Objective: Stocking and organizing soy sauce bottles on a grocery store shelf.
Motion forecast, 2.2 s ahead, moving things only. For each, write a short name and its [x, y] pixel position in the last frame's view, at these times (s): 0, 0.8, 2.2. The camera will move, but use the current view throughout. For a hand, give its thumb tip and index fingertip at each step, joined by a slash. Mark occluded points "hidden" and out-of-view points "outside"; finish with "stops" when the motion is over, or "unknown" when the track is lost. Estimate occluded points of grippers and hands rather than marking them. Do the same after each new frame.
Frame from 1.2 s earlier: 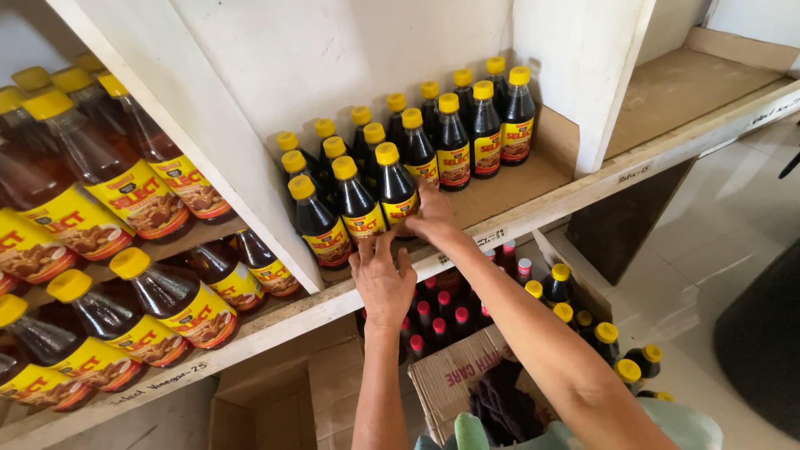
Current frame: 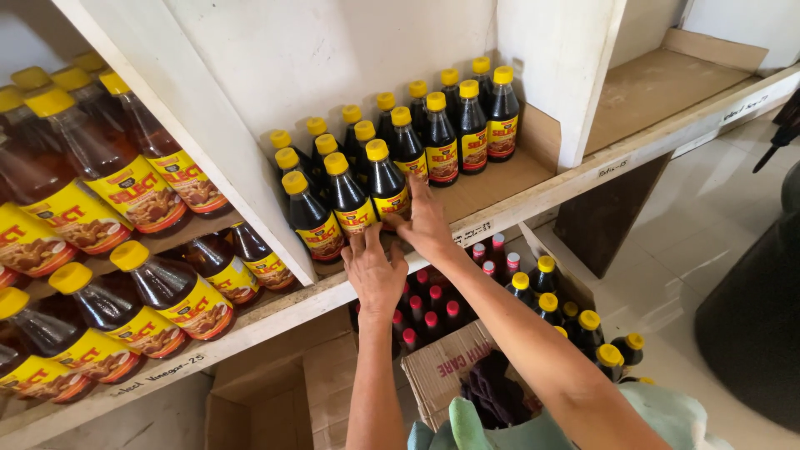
yellow-capped soy sauce bottle: [520, 290] [520, 290] [470, 284]
dark purple cloth: [495, 391] [495, 391] [485, 363]
left hand: [394, 246]/[378, 223] [381, 238]/[380, 235] [485, 302]/[464, 277]
right hand: [388, 217]/[413, 168] [456, 291]/[450, 295] [500, 336]/[504, 334]

